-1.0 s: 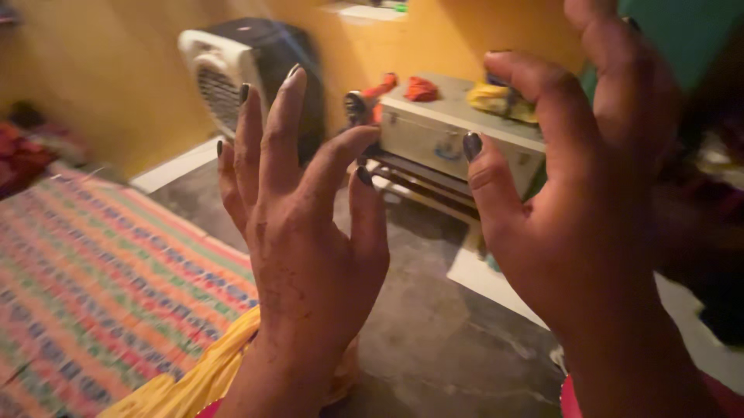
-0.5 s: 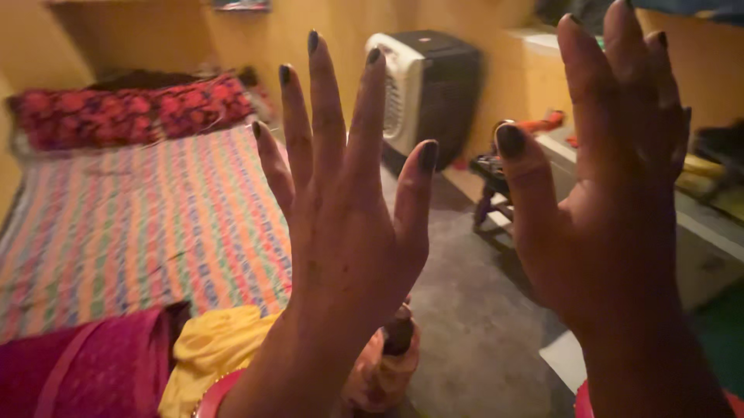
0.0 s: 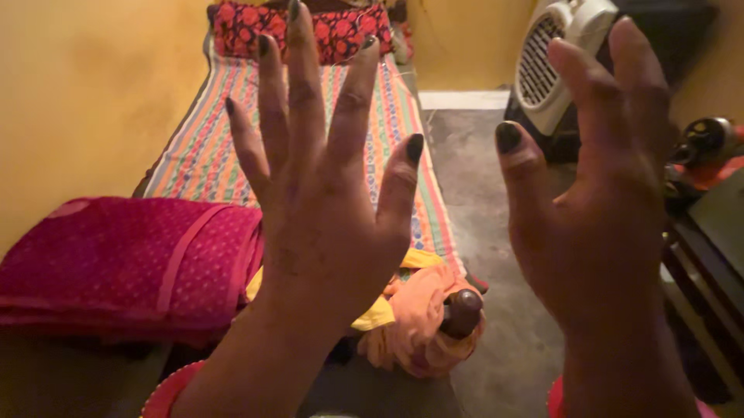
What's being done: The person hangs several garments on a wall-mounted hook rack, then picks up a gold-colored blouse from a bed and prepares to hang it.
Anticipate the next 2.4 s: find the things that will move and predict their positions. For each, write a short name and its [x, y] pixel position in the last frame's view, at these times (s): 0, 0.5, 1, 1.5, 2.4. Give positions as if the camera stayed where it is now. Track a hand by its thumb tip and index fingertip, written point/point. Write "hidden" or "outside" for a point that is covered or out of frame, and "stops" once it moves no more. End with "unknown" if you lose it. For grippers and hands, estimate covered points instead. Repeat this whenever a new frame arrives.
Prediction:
yellow garment: [374, 311] [374, 311] [374, 311] [374, 311] [319, 298]
left hand: [411, 152]/[367, 48] [332, 188]/[315, 149] [345, 173]/[334, 154] [321, 189]/[311, 180] [297, 262]/[264, 255]
right hand: [516, 144]/[563, 63] [421, 178]/[425, 131] [379, 170]/[378, 141] [345, 181]/[344, 163] [302, 266]/[299, 241]

